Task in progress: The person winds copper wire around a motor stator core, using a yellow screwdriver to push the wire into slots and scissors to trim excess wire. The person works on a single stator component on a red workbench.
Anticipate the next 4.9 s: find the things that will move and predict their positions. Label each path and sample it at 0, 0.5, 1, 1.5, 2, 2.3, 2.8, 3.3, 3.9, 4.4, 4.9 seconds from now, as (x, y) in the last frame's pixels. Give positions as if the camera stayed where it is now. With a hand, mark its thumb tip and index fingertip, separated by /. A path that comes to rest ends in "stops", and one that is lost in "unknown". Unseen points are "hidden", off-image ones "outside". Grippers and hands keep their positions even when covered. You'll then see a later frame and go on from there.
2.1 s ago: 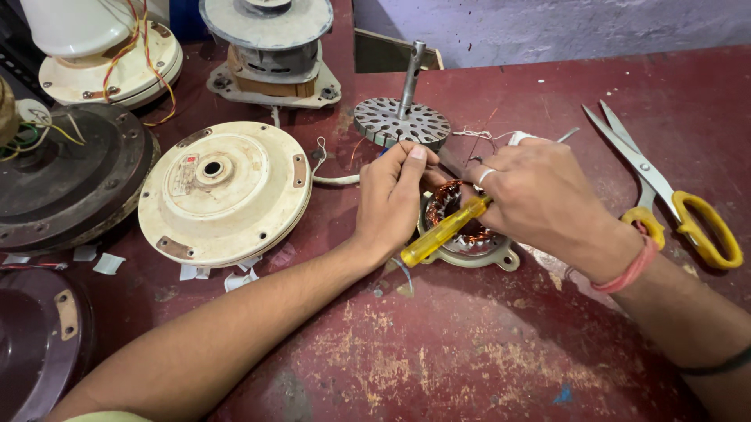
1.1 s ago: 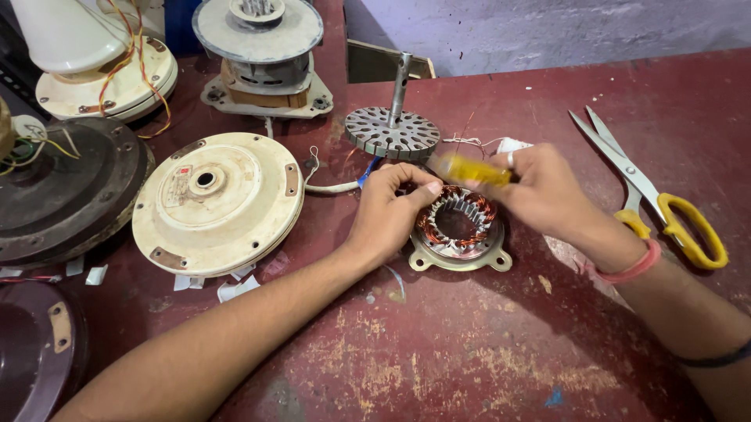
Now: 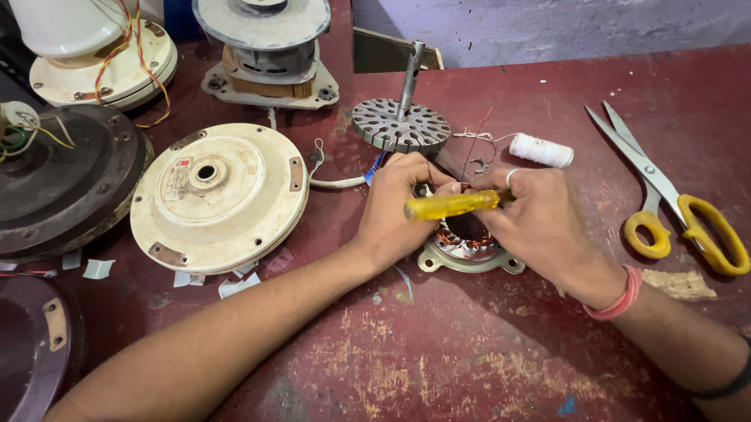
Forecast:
yellow screwdriver: (483, 200) (477, 212) (666, 169) (580, 271) (562, 282) (553, 284) (552, 275) (568, 274) (566, 253) (561, 265) (556, 244)
left hand: (449, 191)/(447, 188) (451, 185)/(445, 187) (448, 187)/(453, 180) (448, 186)/(453, 178) (452, 190)/(456, 180) (455, 187)/(457, 184) (449, 184)/(453, 179) (445, 181)/(441, 183) (446, 182)/(442, 186) (427, 181)/(436, 183) (441, 185)/(433, 191)
right hand: (481, 202)/(471, 186) (471, 200)/(475, 184) (606, 145)/(559, 154) (506, 226)/(504, 221) (492, 232)/(495, 218) (484, 225)/(493, 220) (488, 221)/(501, 224) (493, 223)/(499, 223) (485, 209)/(496, 215) (479, 227)/(482, 223) (466, 222)/(480, 217)

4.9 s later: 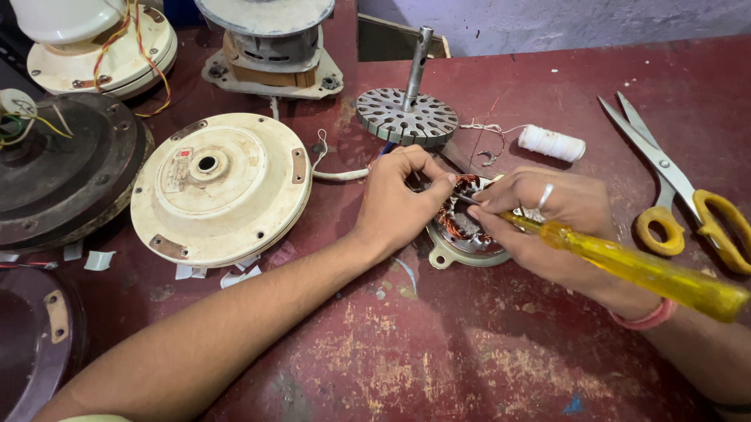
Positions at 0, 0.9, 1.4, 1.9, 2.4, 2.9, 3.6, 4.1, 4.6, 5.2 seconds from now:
yellow screwdriver: (568, 240) (570, 210) (565, 265) (487, 263) (465, 267) (475, 260) (480, 252) (516, 253) (458, 223) (498, 232)
left hand: (448, 178)/(440, 184) (444, 179)/(435, 185) (438, 176)/(439, 169) (411, 168)/(424, 157) (400, 173)/(420, 168) (401, 173)/(423, 168) (400, 171)/(420, 165) (436, 176)/(438, 174) (454, 182)/(448, 186) (446, 160)/(451, 181)
right hand: (475, 216)/(489, 211) (476, 204)/(486, 199) (499, 175)/(500, 183) (443, 238)/(449, 184) (435, 248)/(446, 187) (436, 247)/(445, 180) (441, 240)/(460, 178) (470, 210)/(486, 171) (478, 193)/(474, 173) (482, 221)/(482, 160)

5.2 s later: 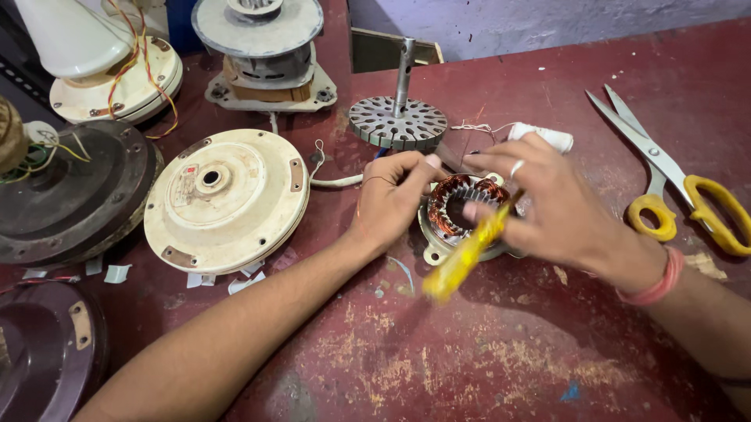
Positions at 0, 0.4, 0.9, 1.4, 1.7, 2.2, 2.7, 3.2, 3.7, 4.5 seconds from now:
yellow screwdriver: (488, 229) (460, 253) (464, 251) (457, 239) (450, 248) (534, 207) (633, 173) (523, 155) (475, 155) (668, 113)
left hand: (435, 163)/(442, 182) (431, 157)/(441, 180) (432, 159)/(440, 179) (419, 153)/(427, 177) (418, 152)/(424, 177) (409, 133)/(423, 161) (297, 13)/(315, 38) (396, 247)/(365, 247) (432, 231)/(449, 158) (476, 256)/(438, 173)
right hand: (472, 218)/(469, 161) (442, 258)/(445, 172) (437, 260)/(451, 170) (434, 244)/(453, 173) (423, 256)/(438, 178) (493, 164)/(505, 135) (597, 103)/(579, 133) (505, 170)/(508, 170) (494, 179)/(489, 178) (614, 122)/(567, 137)

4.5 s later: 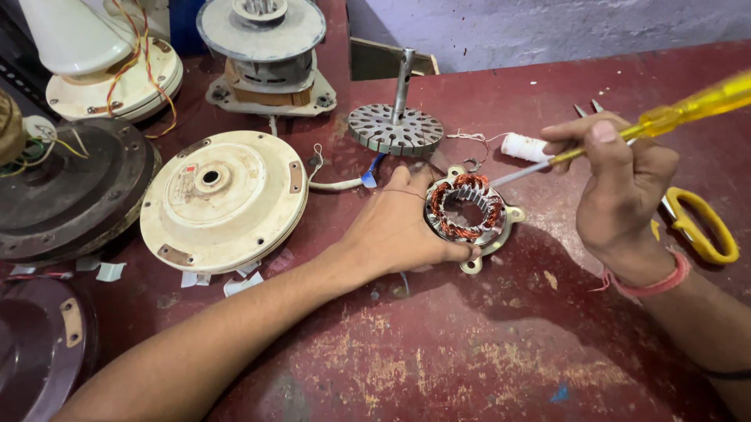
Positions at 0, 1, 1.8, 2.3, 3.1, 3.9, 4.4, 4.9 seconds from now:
yellow screwdriver: (651, 124) (561, 225) (543, 216) (583, 202) (511, 186) (496, 204) (496, 200) (490, 201)
copper-wound motor stator: (466, 215) (453, 205) stops
left hand: (470, 257)/(434, 177) (463, 248)/(444, 141) (464, 245)/(447, 148) (462, 248)/(441, 137) (462, 246)/(437, 123) stops
right hand: (602, 131)/(558, 145) (484, 197)/(494, 187) (472, 195)/(485, 192) (509, 156)/(501, 148) (470, 177)/(478, 169) (470, 188)/(483, 176) (472, 183)/(480, 163) (474, 181)/(475, 166)

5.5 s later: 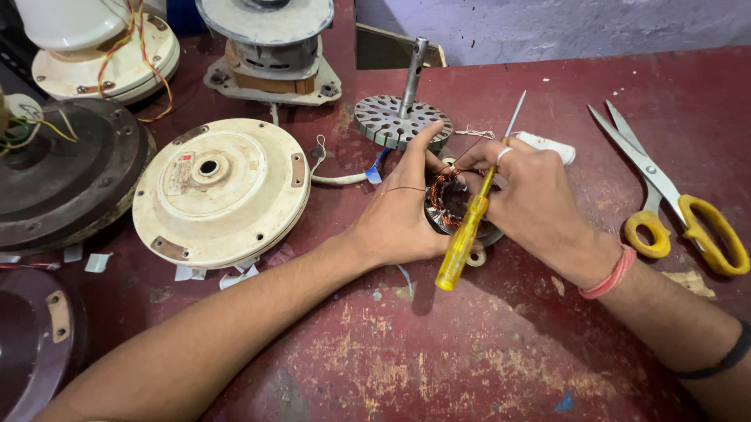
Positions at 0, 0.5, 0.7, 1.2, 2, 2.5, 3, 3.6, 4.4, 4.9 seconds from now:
yellow screwdriver: (478, 207) (491, 202) (516, 188) (601, 210) (560, 238) (549, 228) (545, 238) (550, 233) (592, 226) (556, 256)
left hand: (479, 250)/(437, 119) (475, 251)/(451, 126) (475, 237)/(452, 128) (444, 189)/(463, 146) (457, 212)/(465, 157) (455, 208)/(470, 165) (452, 193)/(446, 175) (449, 197)/(448, 173) (453, 197)/(465, 162) (449, 206)/(462, 158)
right hand: (463, 180)/(465, 162) (480, 181)/(485, 155) (499, 152)/(493, 143) (534, 160)/(514, 142) (487, 203)/(490, 189) (482, 204)/(484, 195) (483, 208)/(482, 197) (481, 201)/(484, 192) (506, 189)/(514, 183) (494, 215)/(495, 206)

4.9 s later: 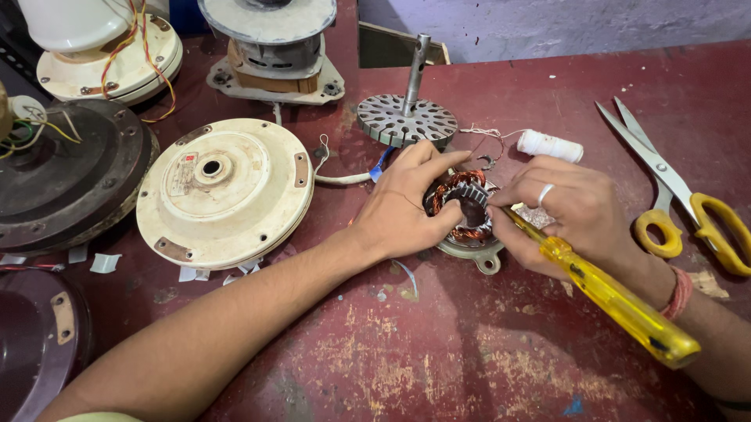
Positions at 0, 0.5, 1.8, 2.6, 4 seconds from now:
yellow screwdriver: (563, 257) (563, 228) (602, 207) (523, 231) (538, 214)
left hand: (453, 206)/(466, 157) (457, 208)/(473, 171) (458, 206)/(486, 153) (440, 154)/(442, 152) (388, 168)/(392, 151)
right hand: (499, 215)/(500, 206) (488, 200)/(491, 192) (513, 186)/(516, 179) (477, 197)/(492, 184) (489, 208)/(517, 198)

